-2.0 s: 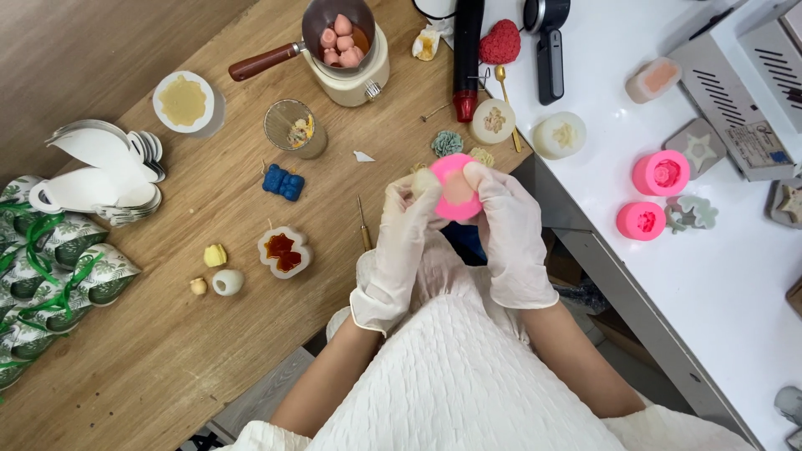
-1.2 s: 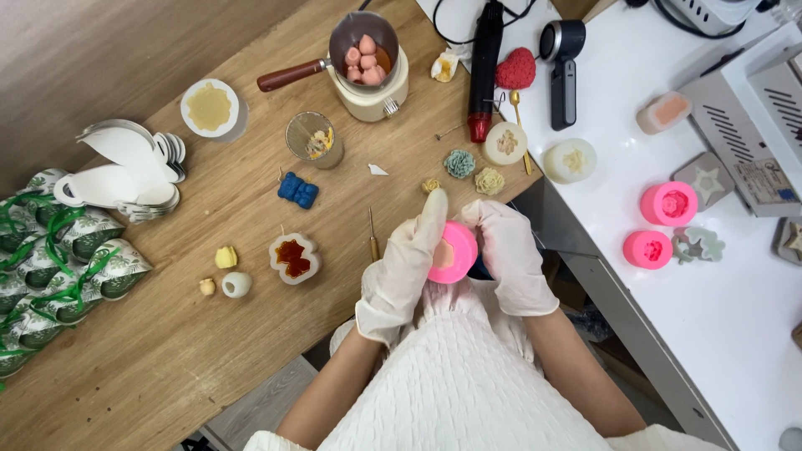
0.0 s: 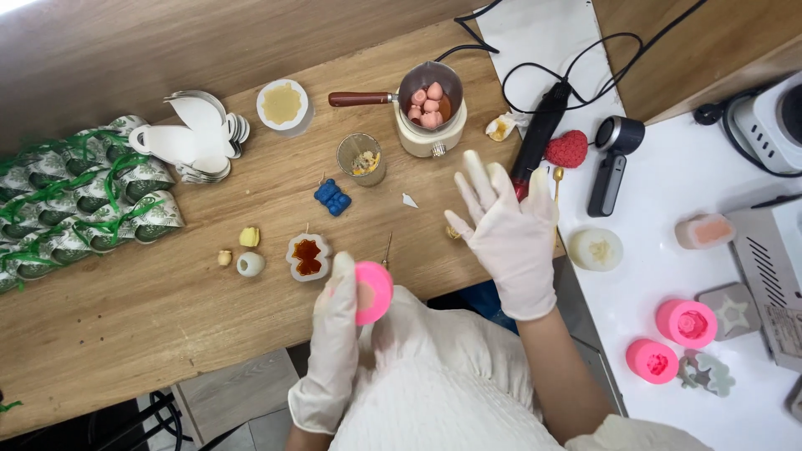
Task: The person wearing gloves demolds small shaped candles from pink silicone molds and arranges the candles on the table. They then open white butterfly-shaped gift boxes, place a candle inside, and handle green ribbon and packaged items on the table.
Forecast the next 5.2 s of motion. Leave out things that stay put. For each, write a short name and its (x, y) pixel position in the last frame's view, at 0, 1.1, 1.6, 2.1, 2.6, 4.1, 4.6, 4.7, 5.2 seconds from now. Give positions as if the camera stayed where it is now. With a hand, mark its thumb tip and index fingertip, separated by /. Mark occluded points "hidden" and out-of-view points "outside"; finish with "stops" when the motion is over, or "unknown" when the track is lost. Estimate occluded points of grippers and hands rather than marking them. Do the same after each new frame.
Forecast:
round pink silicone mold: (370, 292) (486, 361) (410, 259) (425, 267) (430, 265) (428, 277) (432, 269) (432, 260) (438, 246)
peach flower-shaped candle: (363, 294) hidden (407, 262) (421, 267) (430, 266) (425, 283) (425, 270) (424, 261) (433, 252)
left hand: (331, 264)/(366, 284) (517, 362)/(469, 351) (392, 216)/(406, 231) (406, 233)/(422, 236) (419, 238)/(419, 250) (399, 227)/(417, 246) (400, 228)/(417, 248) (395, 215)/(414, 243) (395, 211)/(415, 242)
right hand: (544, 178)/(487, 161) (404, 217)/(417, 172) (424, 249)/(412, 241) (455, 243)/(427, 270) (449, 243)/(437, 233) (464, 245)/(440, 261) (457, 241)/(436, 251) (480, 243)/(436, 247) (473, 253)/(453, 248)

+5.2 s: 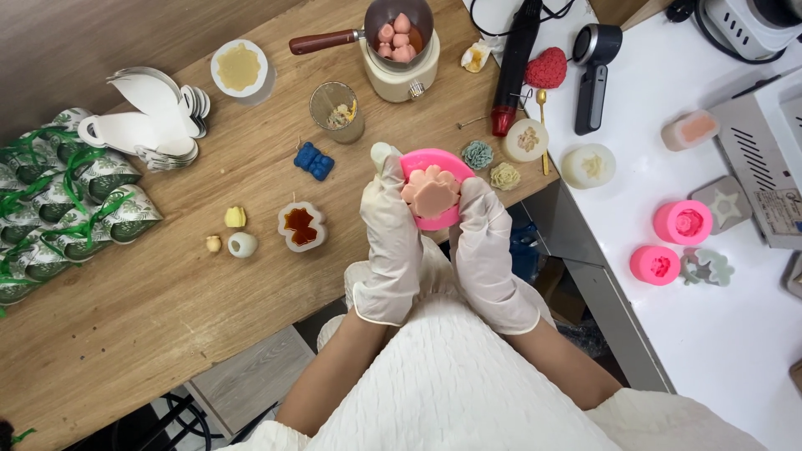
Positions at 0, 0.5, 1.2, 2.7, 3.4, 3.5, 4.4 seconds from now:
round pink silicone mold: (435, 187) (453, 205) (452, 201) (453, 179) (455, 193) (450, 197) (461, 220)
peach flower-shaped candle: (431, 193) (450, 222) (457, 225) (451, 176) (466, 191) (455, 197) (485, 219)
left hand: (384, 155)/(410, 187) (408, 157)/(441, 173) (425, 160)/(440, 190) (415, 182)/(429, 191) (434, 203)/(441, 204) (428, 202)/(433, 205) (452, 202)/(453, 220)
right hand: (472, 186)/(450, 187) (493, 200)/(464, 178) (481, 187)/(456, 190) (476, 184)/(480, 155) (489, 188)/(483, 170) (481, 197)/(481, 167) (489, 246)/(459, 199)

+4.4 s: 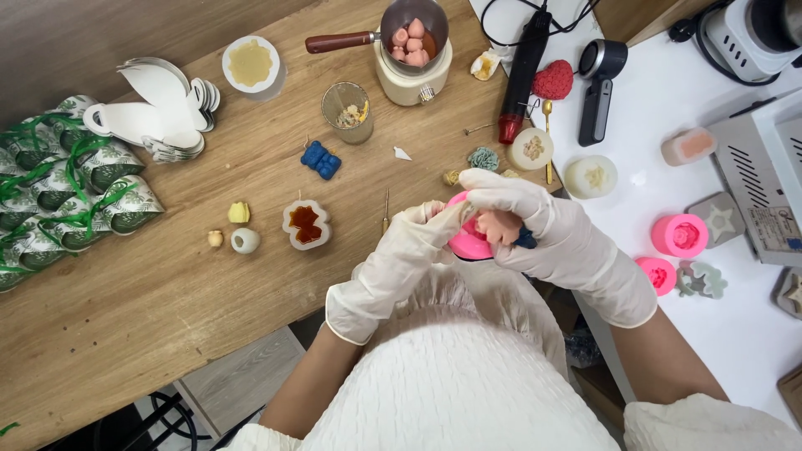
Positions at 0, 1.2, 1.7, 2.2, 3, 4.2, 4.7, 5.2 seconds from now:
round pink silicone mold: (467, 228) (375, 219) (390, 220) (393, 212) (348, 231) (340, 255) (352, 205) (395, 169)
peach flower-shaped candle: (497, 227) (446, 193) (431, 197) (431, 197) (431, 197) (428, 127) (404, 29) (404, 29)
small tan-yellow flower candle: (451, 178) (451, 178) (446, 174) (430, 174) stops
left hand: (459, 209)/(459, 228) (357, 212)/(360, 221) (371, 213)/(374, 220) (384, 214)/(374, 209) (329, 229)/(341, 226) (319, 254)/(328, 248) (329, 213)/(335, 211) (384, 185)/(381, 179)
right hand: (496, 255)/(470, 206) (461, 182)/(450, 184) (443, 195)/(452, 188) (394, 227)/(412, 215) (478, 197)/(479, 193) (410, 150)/(435, 116) (402, 45)/(413, 13) (395, 205)/(404, 184)

